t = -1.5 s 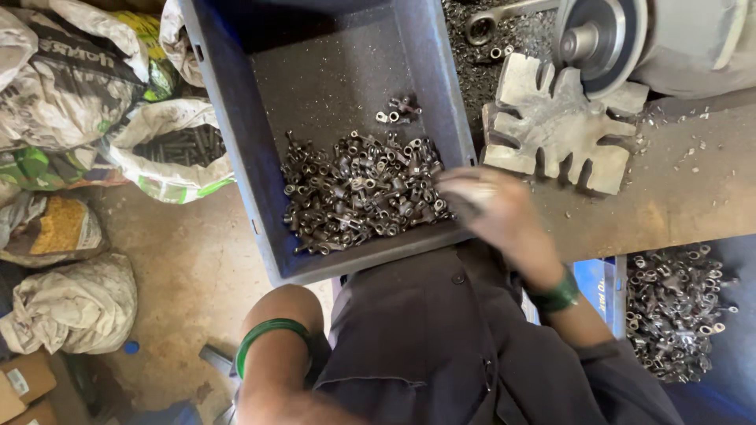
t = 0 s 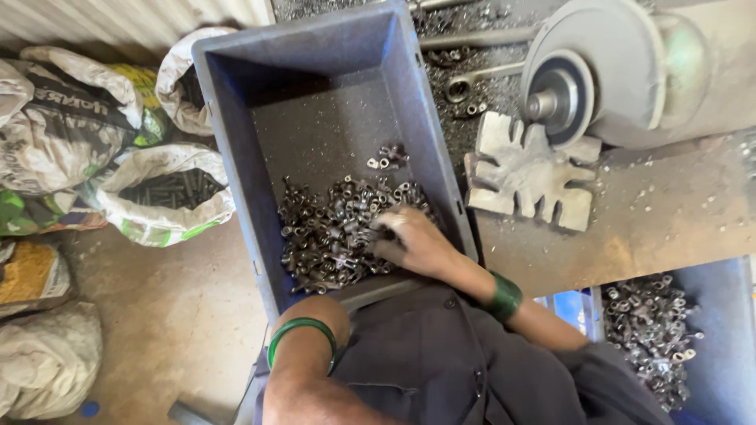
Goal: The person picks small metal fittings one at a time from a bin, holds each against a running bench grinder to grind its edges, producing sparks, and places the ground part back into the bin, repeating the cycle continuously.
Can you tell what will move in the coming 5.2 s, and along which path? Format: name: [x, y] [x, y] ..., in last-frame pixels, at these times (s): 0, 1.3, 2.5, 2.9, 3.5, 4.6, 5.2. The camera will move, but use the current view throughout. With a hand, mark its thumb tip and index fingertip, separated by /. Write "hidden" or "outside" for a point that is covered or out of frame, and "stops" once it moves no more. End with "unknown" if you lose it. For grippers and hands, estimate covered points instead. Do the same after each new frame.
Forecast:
small metal eyelet fitting: hidden [554, 159] [562, 173] hidden hidden hidden hidden
handful of small metal fittings: hidden hidden hidden hidden hidden [344, 203] [379, 231]
left hand: outside [368, 404]/[401, 408] outside/[415, 419] outside/[417, 421] [393, 214]/[369, 170] [349, 212]/[344, 188] [359, 205]/[382, 204]
right hand: [381, 246]/[379, 228] [551, 168]/[561, 157] [563, 178]/[576, 177] [625, 251]/[633, 236] [505, 228]/[511, 215] [470, 255]/[472, 248] [421, 248]/[426, 238]

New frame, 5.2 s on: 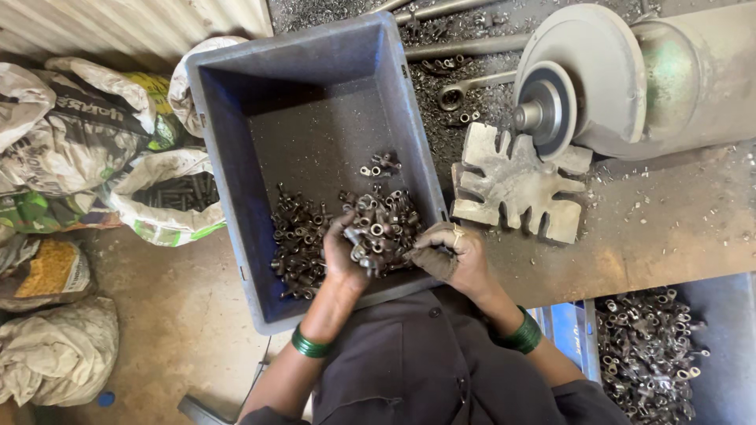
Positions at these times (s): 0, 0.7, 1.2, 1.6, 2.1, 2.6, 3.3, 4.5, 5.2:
handful of small metal fittings: [373, 237] [395, 245] [394, 247] [382, 250] [383, 249] [382, 245] [384, 247] [379, 242] [375, 246]
small metal eyelet fitting: hidden hidden hidden [532, 193] [531, 187] [505, 173] [517, 177] [535, 179] [539, 163]
left hand: [354, 211]/[377, 210] [380, 225]/[399, 218] [370, 223]/[394, 220] [364, 217]/[386, 223] [374, 225]/[381, 223] [369, 218]/[381, 218] [361, 216]/[383, 216] [366, 220]/[371, 215] [352, 217]/[369, 206]
right hand: [413, 255]/[418, 246] [409, 250]/[407, 235] [419, 249]/[415, 228] [547, 207]/[554, 191] [538, 204]/[547, 191] [492, 194]/[507, 187] [508, 202]/[518, 193] [534, 193]/[548, 183] [537, 174]/[554, 166]

